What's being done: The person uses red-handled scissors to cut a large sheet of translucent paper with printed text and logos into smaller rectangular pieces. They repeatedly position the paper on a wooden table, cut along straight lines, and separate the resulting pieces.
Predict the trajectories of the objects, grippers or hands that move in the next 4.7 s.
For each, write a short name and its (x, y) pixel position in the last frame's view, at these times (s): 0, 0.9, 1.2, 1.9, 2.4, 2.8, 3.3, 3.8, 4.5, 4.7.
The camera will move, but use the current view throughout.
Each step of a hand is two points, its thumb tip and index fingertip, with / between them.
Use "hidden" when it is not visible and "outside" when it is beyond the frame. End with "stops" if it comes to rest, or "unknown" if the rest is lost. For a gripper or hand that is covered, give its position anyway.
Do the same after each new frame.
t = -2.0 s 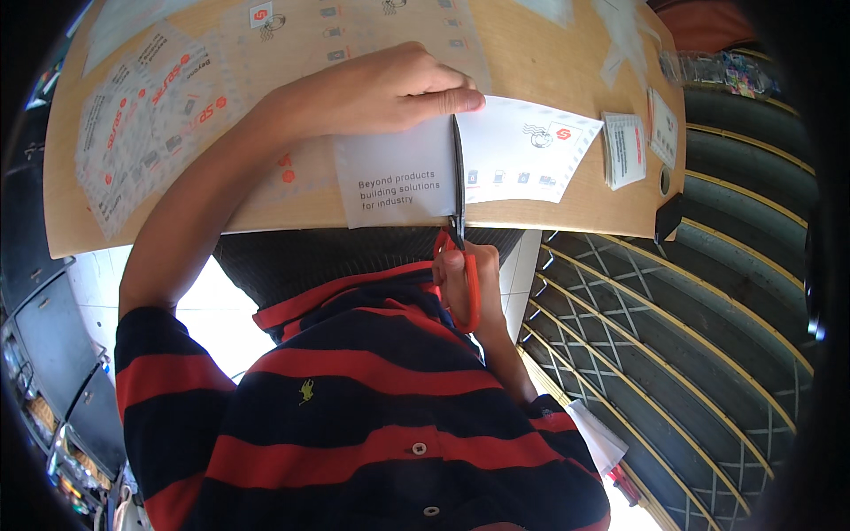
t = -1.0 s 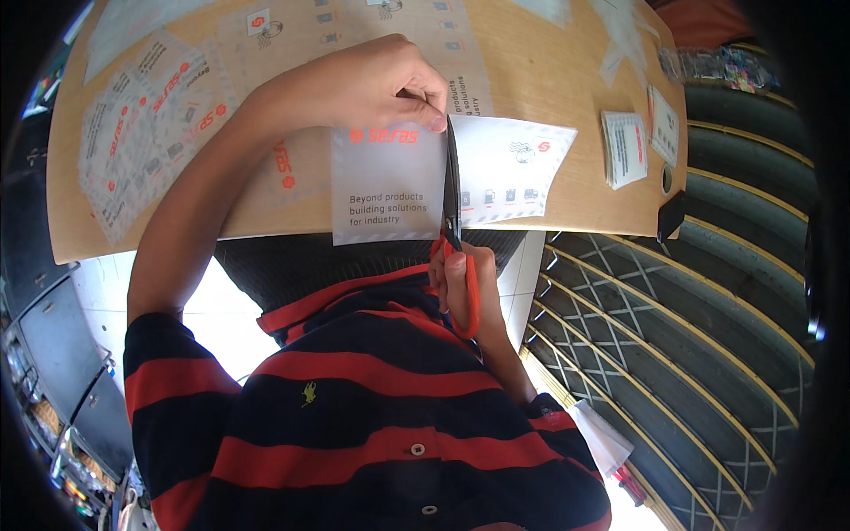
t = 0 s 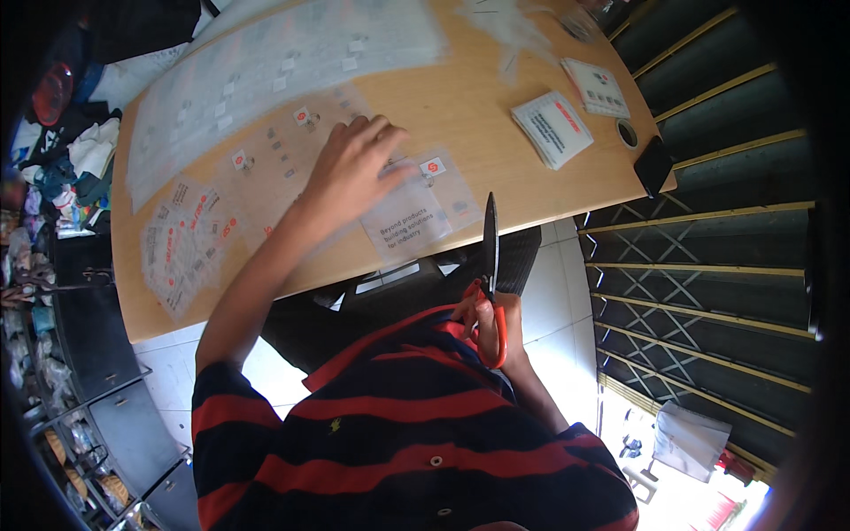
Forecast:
red-handled scissors: (489, 287) (501, 285) (502, 285) (472, 284) (478, 322) (474, 320) (473, 310) (469, 305) stops
translucent paper piece with slogan: (402, 216) (421, 251) (168, 219) (185, 248) (185, 248) (185, 248) (185, 248) (185, 248) hidden hidden
translucent paper piece with stamp logo: (441, 194) (453, 225) (168, 206) hidden hidden hidden hidden hidden hidden hidden
large translucent printed sheet: (290, 166) (290, 166) (290, 166) (329, 173) (384, 182) (381, 183) (381, 183) (377, 192) (386, 205) (387, 206)
left hand: (408, 175)/(406, 151) (415, 264)/(434, 246) (162, 237)/(158, 196) (376, 265)/(360, 207) (400, 266)/(401, 241) (398, 264)/(405, 245) (400, 268)/(406, 251) (405, 273)/(408, 262) (413, 283)/(418, 278) (410, 285)/(418, 278)
right hand: (476, 299)/(462, 316) (496, 291)/(471, 314) (501, 287)/(475, 314) (469, 298)/(452, 316) (471, 342)/(474, 349) (465, 338)/(478, 349) (462, 323)/(476, 347) (463, 309)/(484, 352) (466, 303)/(483, 346) (463, 304)/(483, 345)

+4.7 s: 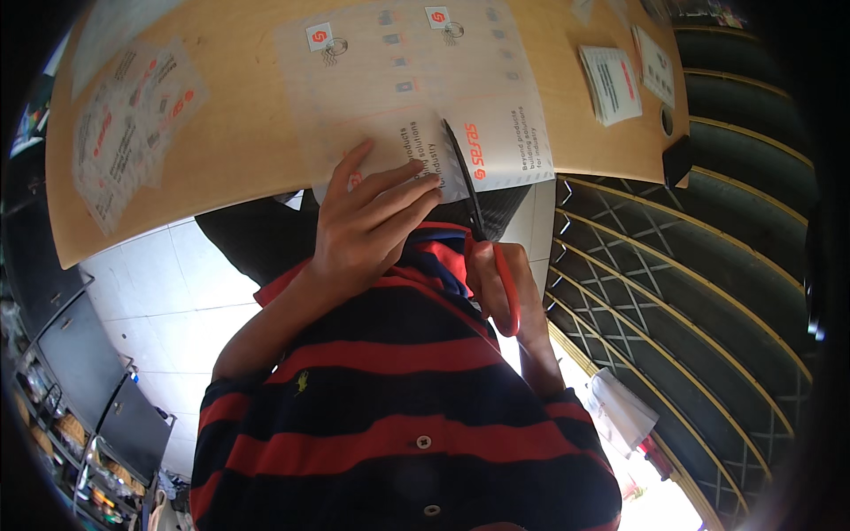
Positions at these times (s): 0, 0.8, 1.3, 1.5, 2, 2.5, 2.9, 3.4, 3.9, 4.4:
red-handled scissors: (479, 235) (466, 220) (464, 205) (461, 197) (459, 188) (461, 170) (459, 166) (456, 161) (466, 104) (568, 160)
large translucent printed sheet: (417, 97) (422, 107) (418, 105) (413, 100) (412, 118) (382, 149) (375, 163) (377, 174) (356, 98) (332, 16)
left hand: (418, 203)/(430, 197) (421, 220)/(427, 209) (417, 229)/(423, 221) (417, 232)/(420, 223) (418, 249)/(422, 241) (421, 268)/(432, 261) (422, 277)/(429, 270) (415, 285)/(423, 280) (371, 209)/(376, 200) (441, 167)/(445, 141)
right hand: (476, 240)/(481, 287) (456, 222)/(460, 267) (448, 208)/(455, 256) (449, 198)/(454, 246) (452, 186)/(450, 243) (460, 166)/(460, 228) (457, 163)/(469, 233) (471, 148)/(463, 217) (491, 69)/(474, 155) (599, 179)/(530, 228)

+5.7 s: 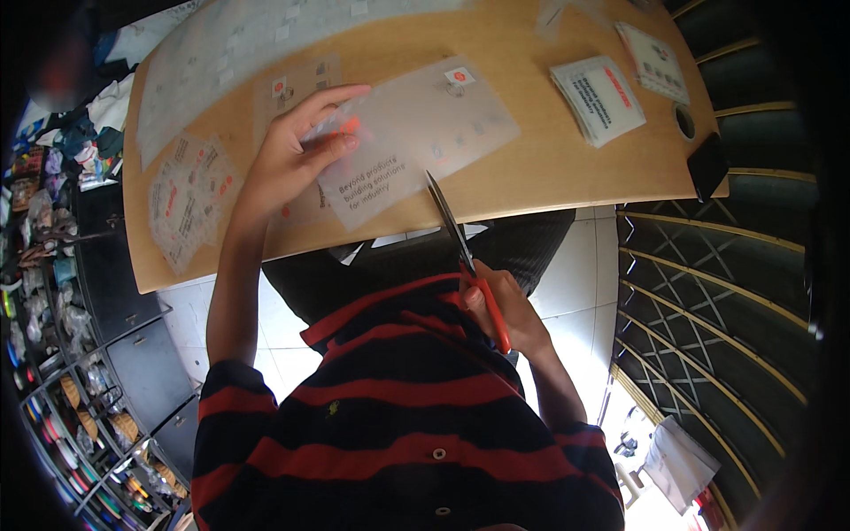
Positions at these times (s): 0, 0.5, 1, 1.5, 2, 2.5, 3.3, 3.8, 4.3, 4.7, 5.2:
red-handled scissors: (471, 268) (467, 265) (472, 264) (465, 256) (460, 249) (456, 246) (424, 252) (519, 251) (554, 245) (509, 234) (456, 281)
large translucent printed sheet: (295, 117) (295, 117) (295, 117) (295, 117) (295, 117) (295, 117) (295, 117) (295, 117) (295, 117) (295, 117) (353, 138)
translucent paper piece with slogan: (409, 141) (412, 161) (411, 160) (416, 166) (418, 172) (378, 210) (329, 217) (431, 184) (287, 134) (172, 206) (178, 215)
translucent paper piece with stamp logo: hidden hidden hidden hidden hidden (472, 156) (442, 158) (442, 158) (390, 96) (186, 185) hidden
left hand: (354, 142)/(365, 97) (362, 162)/(373, 120) (363, 161)/(371, 115) (374, 165)/(378, 161) (377, 174)/(380, 170) (379, 186)/(381, 181) (318, 190)/(317, 188) (436, 183)/(431, 128) (304, 155)/(304, 120) (173, 218)/(168, 207) (373, 231)/(347, 178)
right hand: (452, 292)/(475, 293) (450, 291)/(473, 295) (456, 289)/(476, 298) (448, 277)/(468, 288) (440, 269)/(462, 282) (439, 261)/(466, 281) (404, 277)/(431, 280) (489, 261)/(485, 290) (536, 247)/(517, 272) (497, 243)/(482, 274) (452, 313)/(453, 323)

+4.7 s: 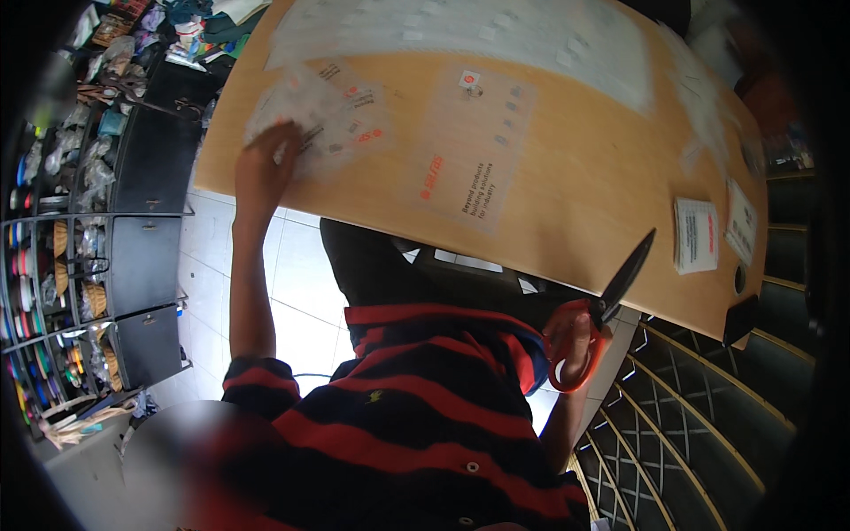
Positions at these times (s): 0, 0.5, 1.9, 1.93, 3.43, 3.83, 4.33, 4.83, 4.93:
red-handled scissors: (596, 311) (534, 329) (521, 349) (520, 348) (518, 331) (509, 334) (497, 334) (496, 324) (497, 320)
large translucent printed sheet: (470, 149) (531, 172) (527, 194) (527, 194) (532, 206) (525, 214) (527, 225) (533, 232) (537, 240)
left hand: (288, 133)/(289, 119) (491, 255)/(498, 199) (484, 283)/(496, 272) (485, 285)/(497, 273) (485, 301)/(496, 291) (486, 255)/(479, 258) (485, 269)/(479, 277) (488, 277)/(487, 282) (486, 280)/(486, 285)
right hand: (588, 315)/(556, 333) (528, 356)/(508, 363) (514, 364)/(507, 383) (517, 360)/(507, 384) (498, 347)/(504, 361) (490, 351)/(494, 358) (475, 355)/(485, 357) (480, 337)/(476, 341) (491, 331)/(474, 340)

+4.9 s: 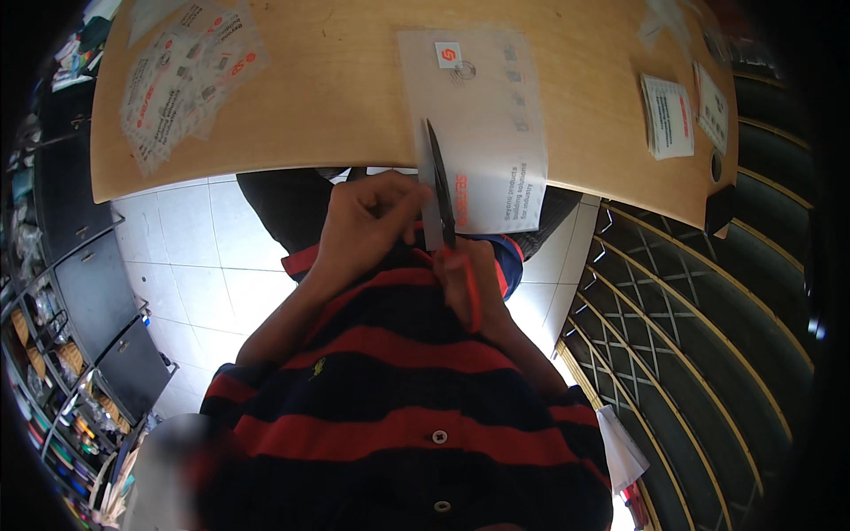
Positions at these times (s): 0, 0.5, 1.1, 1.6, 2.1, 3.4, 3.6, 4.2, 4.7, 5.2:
red-handled scissors: (449, 234) (452, 206) (463, 18) (607, 94) (571, 236) (525, 255) (525, 255) (524, 248) (522, 239) (525, 233)
large translucent printed sheet: (478, 130) (490, 124) (514, 105) (493, 96) (414, 68) (436, 89) (435, 89) (436, 91) (441, 101) (441, 106)
thin translucent paper strip: (429, 210) (429, 185) (377, 99) (280, 43) stops
left hand: (423, 191)/(425, 197) (419, 213)/(425, 221) (381, 116)/(382, 121) (454, 128)/(459, 94) (460, 133)/(469, 85) (415, 193)/(446, 189) (415, 193)/(447, 191) (414, 200)/(442, 201) (419, 208)/(439, 209) (420, 217)/(440, 219)
right hand: (444, 249)/(429, 260) (459, 219)/(439, 252) outside/(460, 88) (675, 132)/(555, 159) (601, 270)/(545, 288) (526, 266)/(520, 302) (524, 265)/(519, 303) (524, 260)/(521, 299) (523, 248)/(520, 293) (530, 240)/(525, 292)

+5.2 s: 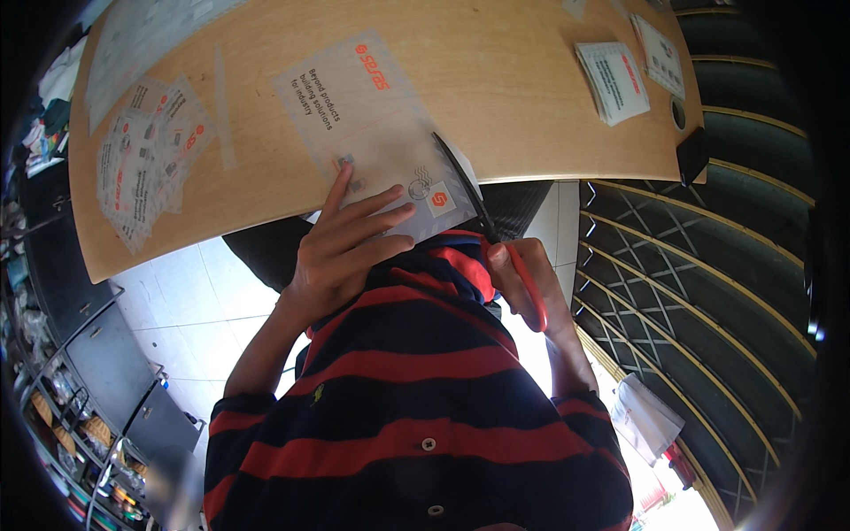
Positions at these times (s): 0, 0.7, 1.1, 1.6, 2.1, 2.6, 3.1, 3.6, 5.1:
red-handled scissors: (491, 235) (485, 229) (484, 226) (479, 205) (474, 192) (468, 182) (468, 166) (468, 158) (424, 114)
large translucent printed sheet: (377, 137) (379, 149) (382, 153) (381, 151) (381, 154) (377, 158) (378, 153) (384, 157) (369, 148)
left hand: (387, 243)/(405, 241) (394, 263)/(408, 257) (394, 268)/(409, 262) (393, 265)/(407, 261) (393, 271)/(410, 266) (395, 275)/(412, 269) (402, 276)/(416, 267) (409, 285)/(421, 272) (397, 277)/(409, 266)
right hand: (495, 242)/(506, 291) (488, 235)/(498, 285) (480, 234)/(495, 279) (489, 210)/(498, 271) (479, 195)/(491, 262) (473, 183)/(476, 242) (470, 169)/(487, 233) (475, 161)/(493, 229) (419, 85)/(479, 175)

